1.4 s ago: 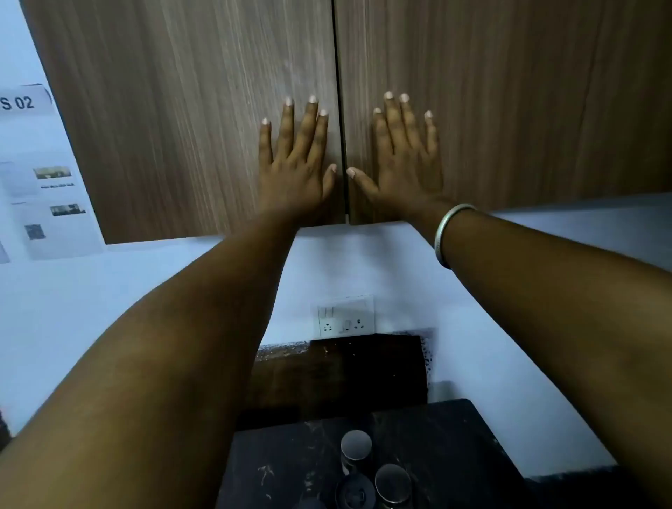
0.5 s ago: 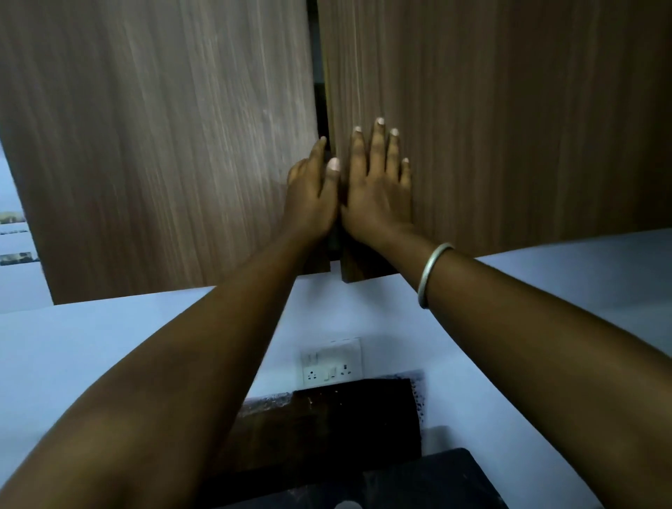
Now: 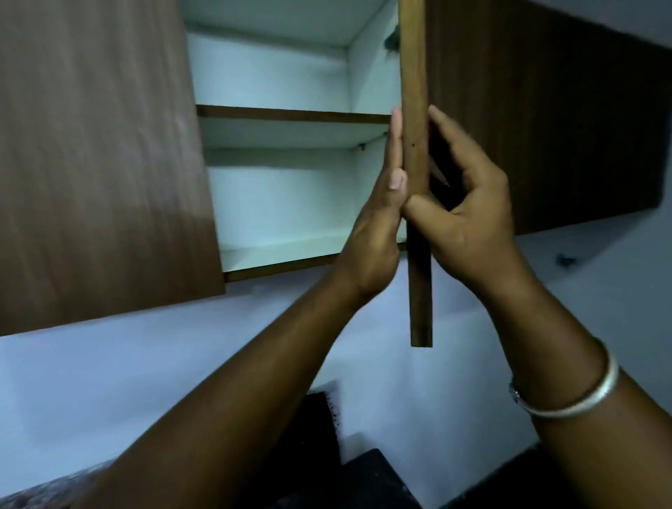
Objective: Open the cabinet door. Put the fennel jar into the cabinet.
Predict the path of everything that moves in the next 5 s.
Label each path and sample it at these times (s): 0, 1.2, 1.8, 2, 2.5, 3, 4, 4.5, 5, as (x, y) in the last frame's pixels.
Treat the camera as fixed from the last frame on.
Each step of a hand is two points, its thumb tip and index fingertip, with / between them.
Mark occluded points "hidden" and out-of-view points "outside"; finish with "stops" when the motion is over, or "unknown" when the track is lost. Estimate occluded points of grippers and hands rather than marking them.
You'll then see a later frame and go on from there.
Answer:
right wooden cabinet door: (417, 157) (439, 134) (439, 134) (439, 134) (439, 134) hidden hidden hidden hidden
left wooden cabinet door: (100, 157) (100, 157) (100, 157) (100, 157) outside hidden hidden outside outside
left hand: (406, 172)/(400, 136) (583, 192)/(578, 138) (225, 203)/(184, 172) (232, 217)/(189, 162) (203, 217)/(133, 140) unknown
right hand: (399, 185)/(429, 114) (631, 154)/(649, 120) (227, 168)/(222, 182) (215, 159)/(205, 187) (185, 176)/(170, 197) unknown

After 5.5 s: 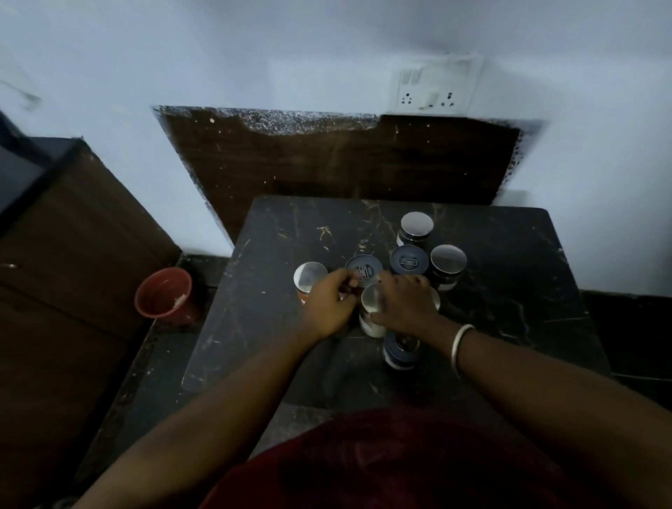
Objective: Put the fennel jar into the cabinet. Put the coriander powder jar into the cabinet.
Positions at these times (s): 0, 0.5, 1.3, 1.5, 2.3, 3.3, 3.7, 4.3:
fennel jar with silver lid: (373, 310) (414, 189) outside outside outside outside outside outside
left hand: (348, 299)/(363, 284) (413, 138)/(406, 123) outside outside outside outside outside (344, 83)/(353, 87)
right hand: (369, 316)/(381, 283) (441, 133)/(433, 93) outside outside outside outside outside (357, 64)/(353, 66)

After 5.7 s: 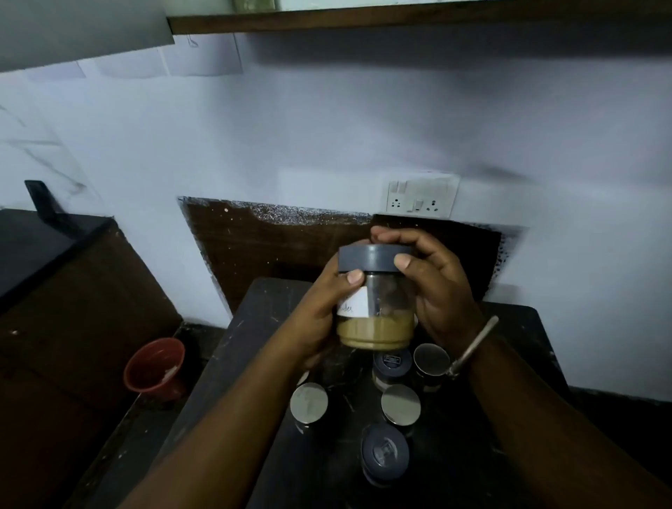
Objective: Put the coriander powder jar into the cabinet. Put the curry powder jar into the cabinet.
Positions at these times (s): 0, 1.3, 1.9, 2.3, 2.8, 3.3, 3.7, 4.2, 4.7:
coriander powder jar with grey lid: (376, 297) (361, 226) outside outside outside stops
left hand: (374, 272)/(375, 248) (314, 171)/(351, 149) outside outside outside/(258, 4) outside/(250, 1) outside (344, 308)/(353, 300) (358, 383)/(369, 376)
right hand: (395, 257)/(383, 237) (410, 176)/(403, 138) outside outside outside outside outside (354, 302)/(356, 285) (380, 374)/(393, 342)

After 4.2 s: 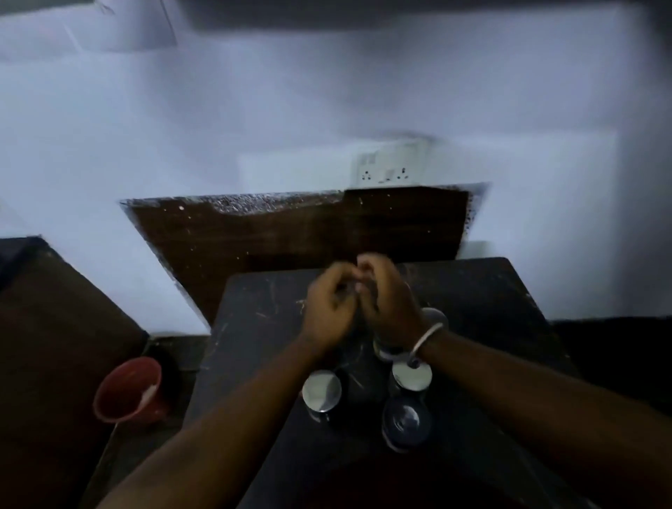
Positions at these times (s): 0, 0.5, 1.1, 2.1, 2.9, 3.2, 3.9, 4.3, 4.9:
garam masala jar with grey lid: (387, 349) (391, 332) (377, 276) (479, 144) outside outside outside outside outside
left hand: (349, 289)/(358, 279) (371, 360)/(381, 351) (348, 240)/(360, 225) (341, 95)/(404, 101) outside outside outside outside (304, 176)/(324, 158)
right hand: (359, 281)/(357, 262) (385, 347)/(391, 314) (369, 266)/(375, 227) (484, 52)/(437, 96) outside outside outside outside (325, 161)/(333, 148)

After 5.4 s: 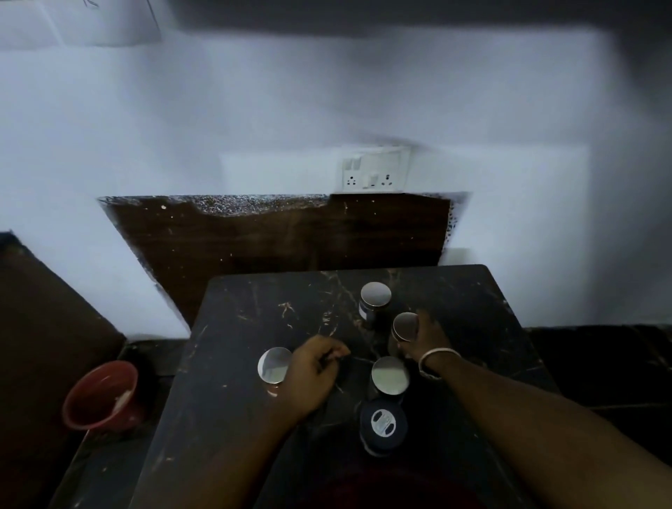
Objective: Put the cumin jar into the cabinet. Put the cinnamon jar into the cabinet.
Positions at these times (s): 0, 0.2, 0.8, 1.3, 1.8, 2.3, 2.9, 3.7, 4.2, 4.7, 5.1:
cinnamon jar with silver lid: (405, 334) (405, 334) (384, 282) (379, 207) (387, 203) (385, 171) outside outside outside stops
left hand: (329, 360)/(348, 352) (332, 362)/(350, 351) (366, 274)/(366, 249) (336, 158)/(358, 141) (341, 150)/(369, 132) (338, 123)/(363, 108) outside outside outside (349, 233)/(355, 217) (352, 352)/(363, 334)
right hand: (393, 347)/(418, 311) (397, 350)/(417, 310) (376, 260)/(401, 269) (418, 155)/(391, 148) (431, 145)/(401, 132) (426, 115)/(404, 94) outside unknown

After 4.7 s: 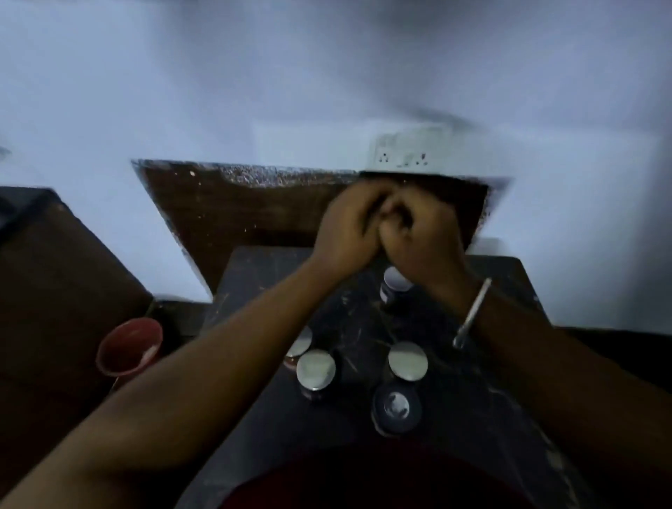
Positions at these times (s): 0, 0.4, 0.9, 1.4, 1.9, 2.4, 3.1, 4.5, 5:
cinnamon jar with silver lid: (406, 367) (401, 367) (411, 295) (423, 227) (442, 224) (448, 200) outside outside hidden
left hand: (382, 214)/(391, 198) (372, 337)/(384, 319) (403, 252)/(411, 232) (358, 144)/(423, 142) (378, 139)/(467, 165) (381, 122)/(469, 150) outside outside unknown
right hand: (392, 214)/(389, 214) (380, 383)/(397, 349) (394, 255)/(407, 259) (461, 177)/(445, 145) (491, 172)/(479, 131) (490, 147)/(474, 109) outside outside unknown

